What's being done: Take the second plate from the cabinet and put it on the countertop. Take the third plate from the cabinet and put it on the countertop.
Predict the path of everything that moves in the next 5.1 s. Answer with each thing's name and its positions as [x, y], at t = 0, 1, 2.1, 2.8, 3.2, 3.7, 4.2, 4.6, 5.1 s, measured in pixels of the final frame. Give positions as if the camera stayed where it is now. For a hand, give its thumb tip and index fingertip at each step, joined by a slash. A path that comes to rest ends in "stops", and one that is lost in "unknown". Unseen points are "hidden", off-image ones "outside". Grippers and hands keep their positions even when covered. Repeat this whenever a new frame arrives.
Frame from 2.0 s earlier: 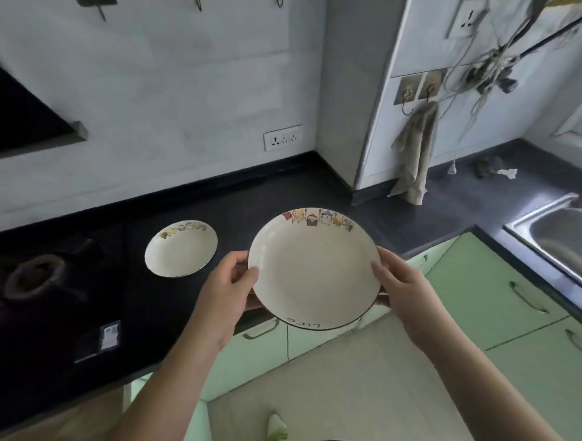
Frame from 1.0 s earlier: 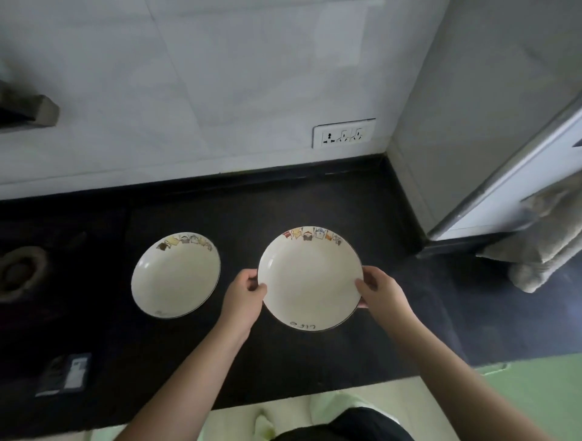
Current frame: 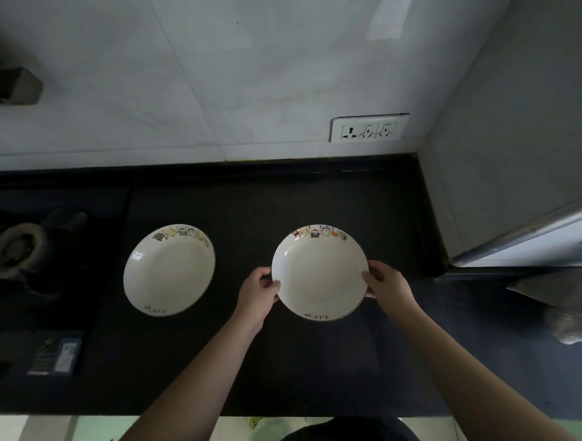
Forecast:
left hand: [278, 284]/[269, 268] [276, 278]/[271, 268] [287, 286]/[284, 283] [219, 367]/[219, 329] outside/[149, 414] outside outside outside outside
right hand: [364, 272]/[361, 263] [365, 269]/[363, 265] [376, 274]/[376, 269] [322, 360]/[327, 337] outside outside outside outside outside

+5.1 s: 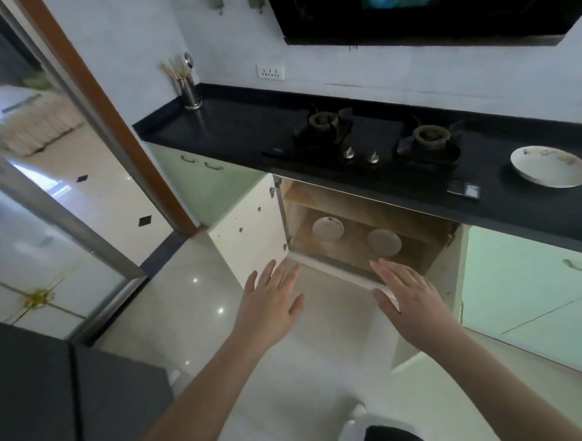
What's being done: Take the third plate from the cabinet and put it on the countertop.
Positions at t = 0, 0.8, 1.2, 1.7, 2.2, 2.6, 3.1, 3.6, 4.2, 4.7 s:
left hand: [301, 292]/[296, 260] [289, 232]/[287, 215] [271, 203]/[271, 195] [298, 202]/[295, 196] [308, 219]/[305, 214] [312, 231]/[310, 224] [318, 234]/[316, 226] [313, 234]/[312, 233] [315, 236]/[317, 239] [310, 233]/[311, 237]
right hand: [374, 290]/[373, 265] [340, 222]/[343, 207] [303, 208]/[313, 195] [317, 198]/[326, 189] [318, 220]/[324, 211] [317, 236]/[321, 227] [325, 238]/[328, 229] [331, 239]/[336, 232] [336, 238]/[336, 241] [338, 240]/[338, 239]

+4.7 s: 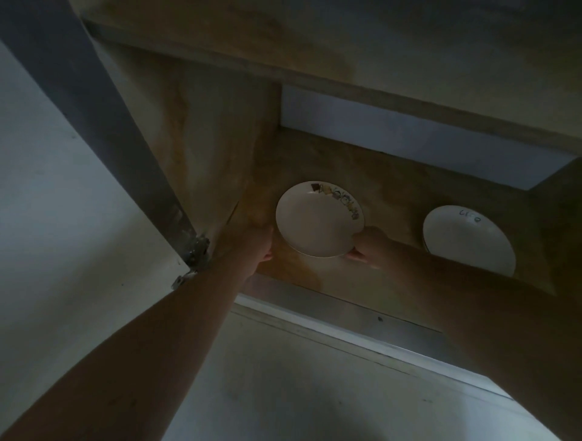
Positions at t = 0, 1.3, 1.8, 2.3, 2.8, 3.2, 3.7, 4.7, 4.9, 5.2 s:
white plate with yellow and gray cartoon rim: [319, 218] [364, 408] hidden hidden hidden hidden hidden hidden hidden hidden
left hand: [270, 225]/[270, 235] [240, 359]/[247, 388] unknown
right hand: [348, 241]/[346, 236] [454, 359]/[435, 353] unknown

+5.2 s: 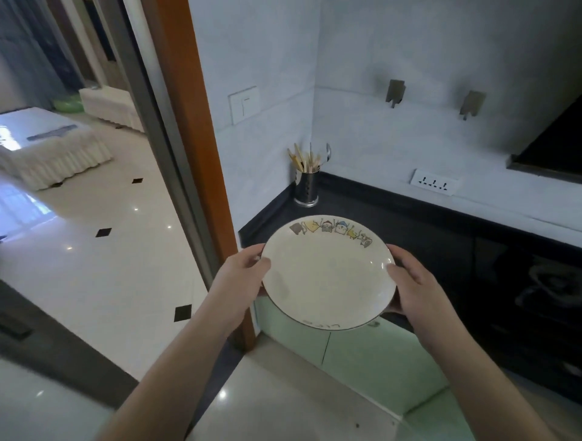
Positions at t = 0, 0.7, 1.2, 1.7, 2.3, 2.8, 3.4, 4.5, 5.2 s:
white plate with yellow and gray cartoon rim: [328, 272] [317, 222] [321, 230] [326, 239] [326, 239] [326, 238] [328, 236] [332, 231] [332, 231]
left hand: [268, 255]/[279, 243] [286, 198]/[292, 193] [295, 210]/[298, 208] [304, 218]/[307, 215] [305, 218]/[307, 218] [306, 218]/[308, 218] [306, 216]/[305, 214] [307, 232]/[312, 225] [356, 301]/[384, 295]
right hand: [388, 267]/[378, 248] [352, 214]/[352, 201] [347, 221]/[344, 222] [350, 232]/[349, 234] [349, 233]/[348, 234] [349, 232]/[348, 231] [351, 229]/[351, 227] [339, 241]/[356, 247] [367, 356]/[394, 373]

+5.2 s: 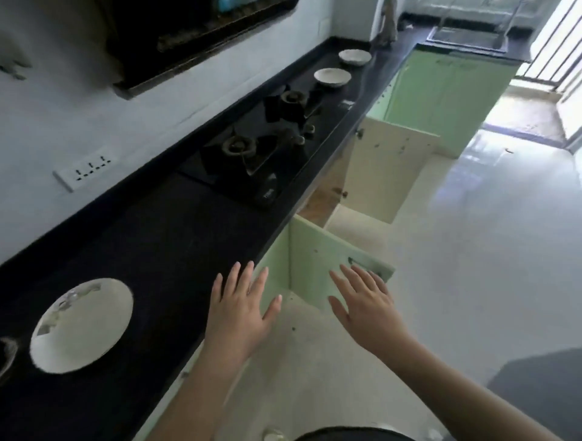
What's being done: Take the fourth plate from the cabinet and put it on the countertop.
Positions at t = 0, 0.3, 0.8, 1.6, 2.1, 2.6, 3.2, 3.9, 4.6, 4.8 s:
left hand: [276, 294]/[263, 263] [392, 296]/[375, 261] [463, 267]/[447, 240] [490, 194]/[483, 176] [482, 158]/[457, 150] [417, 139]/[395, 135] [382, 128]/[362, 126] [371, 148]/[355, 149] [335, 199]/[323, 197] [329, 204]/[317, 201]
right hand: [330, 296]/[334, 275] [452, 303]/[450, 276] [513, 294]/[515, 272] [539, 210]/[539, 195] [527, 159]/[511, 151] [452, 131]/[439, 122] [391, 125]/[378, 117] [372, 144]/[357, 142] [335, 193]/[325, 189] [328, 198]/[319, 194]

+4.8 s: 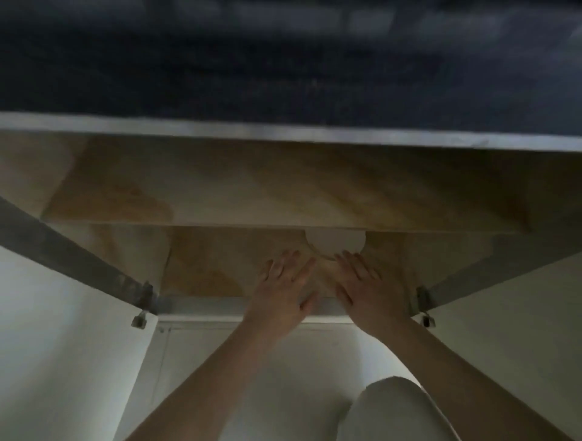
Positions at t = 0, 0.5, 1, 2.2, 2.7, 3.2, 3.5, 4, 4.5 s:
white cartoon plate with Life lettering: [335, 240] [335, 240] [335, 240] [324, 252] [316, 273] [307, 338] [302, 417] hidden hidden
left hand: [316, 292]/[312, 259] [320, 274]/[317, 247] [304, 254]/[296, 234] [287, 262]/[287, 260] [284, 278]/[285, 272] [266, 364]/[267, 351] outside/[234, 438] unknown
right hand: [337, 281]/[336, 251] [336, 270]/[340, 246] [356, 256]/[366, 245] [350, 257]/[349, 246] [345, 278]/[345, 262] [351, 337]/[345, 317] [371, 401]/[365, 380] unknown

